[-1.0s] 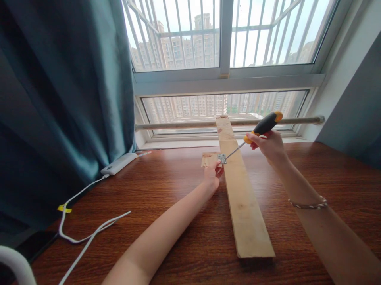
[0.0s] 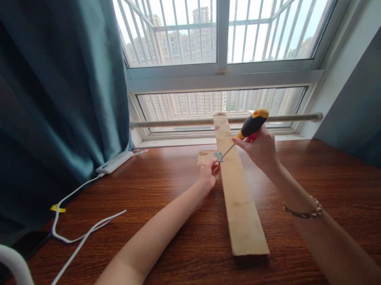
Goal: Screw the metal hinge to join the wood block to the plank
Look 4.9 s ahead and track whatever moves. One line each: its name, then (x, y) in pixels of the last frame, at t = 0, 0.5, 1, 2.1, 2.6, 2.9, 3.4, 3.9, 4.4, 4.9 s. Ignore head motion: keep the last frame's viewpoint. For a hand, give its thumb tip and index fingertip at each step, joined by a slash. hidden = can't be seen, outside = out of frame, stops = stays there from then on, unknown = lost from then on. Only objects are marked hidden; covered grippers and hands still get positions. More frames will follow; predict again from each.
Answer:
black and yellow screwdriver: (244, 133) (245, 133) (246, 134) (282, 138) (265, 184) (265, 186) stops
small metal screw: hidden hidden hidden (294, 203) (294, 203) (294, 203) (294, 203) (294, 202) (295, 203) (274, 180)
right hand: (233, 138)/(246, 131) (236, 142)/(240, 135) (233, 138)/(241, 132) (279, 126)/(282, 132) (254, 171)/(257, 166) (254, 174)/(257, 171) (266, 173)/(275, 178) (294, 198)/(286, 194) (292, 198)/(285, 194) (275, 175)/(276, 172)

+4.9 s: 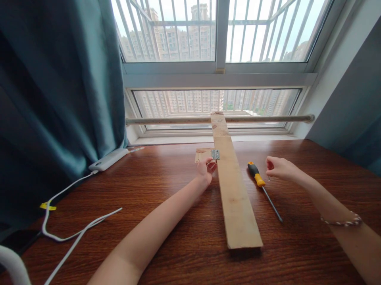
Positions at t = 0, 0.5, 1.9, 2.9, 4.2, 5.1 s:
black and yellow screwdriver: (261, 184) (261, 184) (261, 184) (261, 184) hidden (245, 139)
small metal screw: (268, 177) (253, 168) (216, 156) (215, 157) hidden hidden
right hand: (269, 172)/(270, 170) (252, 166)/(254, 166) (216, 154)/(214, 155) (214, 157)/(212, 157) unknown

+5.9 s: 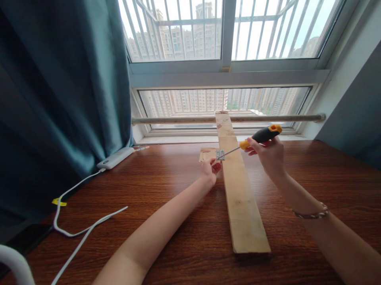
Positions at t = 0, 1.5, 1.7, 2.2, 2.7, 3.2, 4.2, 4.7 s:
black and yellow screwdriver: (250, 142) (254, 140) (254, 140) (253, 137) (255, 140) (254, 140) (251, 132) (247, 134)
right hand: (247, 138)/(254, 139) (251, 137)/(264, 134) (250, 139)/(264, 134) (245, 141)/(253, 131) (250, 137)/(259, 137) (249, 138)/(258, 138) (245, 127)/(253, 129) (241, 131)/(249, 132)

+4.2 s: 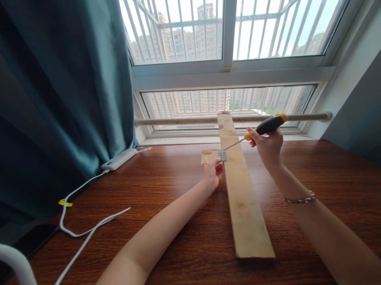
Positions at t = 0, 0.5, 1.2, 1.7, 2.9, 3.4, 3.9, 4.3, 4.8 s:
black and yellow screwdriver: (254, 133) (250, 135) (241, 136) (250, 133) (281, 174) (285, 177) stops
small wood block with metal hinge: (210, 157) (210, 156) (210, 157) (210, 157) (209, 156) (211, 156) (211, 155) (211, 154) (218, 150)
right hand: (247, 127)/(256, 130) (243, 131)/(251, 133) (233, 140)/(240, 136) (246, 129)/(254, 130) (273, 169)/(275, 167) (234, 177)/(231, 166) (196, 190)/(200, 169) (195, 191)/(202, 168) (198, 184)/(207, 162)

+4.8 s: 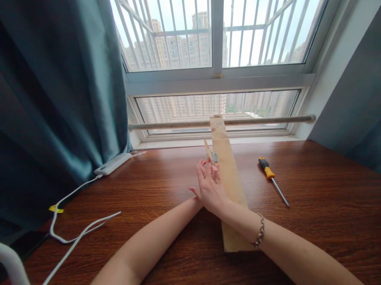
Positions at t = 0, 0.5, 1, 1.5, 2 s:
small wood block with metal hinge: (209, 152) (224, 153) stops
left hand: (193, 176)/(199, 160) (194, 175)/(208, 160) (195, 173)/(210, 157) (196, 174)/(212, 158) (221, 165)/(219, 162)
right hand: (190, 186)/(198, 164) (193, 182)/(205, 162) (195, 181)/(211, 159) (197, 181)/(211, 160) (234, 174)/(233, 170)

